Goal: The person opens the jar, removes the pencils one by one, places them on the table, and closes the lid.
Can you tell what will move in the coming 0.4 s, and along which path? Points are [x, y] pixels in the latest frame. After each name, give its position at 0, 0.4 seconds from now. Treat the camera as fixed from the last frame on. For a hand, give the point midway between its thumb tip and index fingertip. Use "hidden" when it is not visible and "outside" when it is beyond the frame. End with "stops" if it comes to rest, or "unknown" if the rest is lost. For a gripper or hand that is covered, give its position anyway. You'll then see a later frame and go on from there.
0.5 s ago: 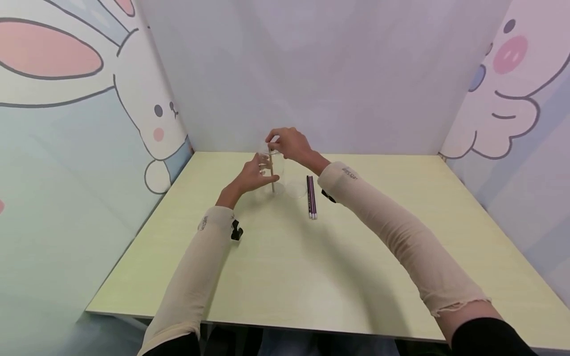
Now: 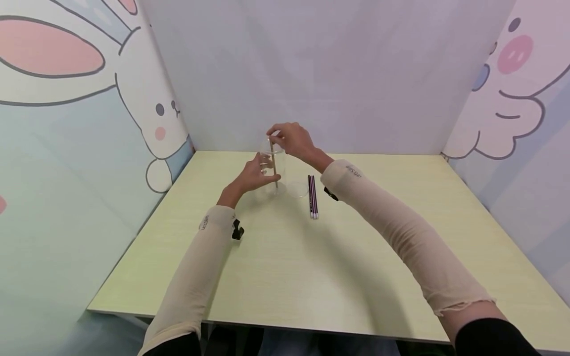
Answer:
light wooden pencil: [273, 161] [273, 150]
right hand: [268, 135] [267, 122]

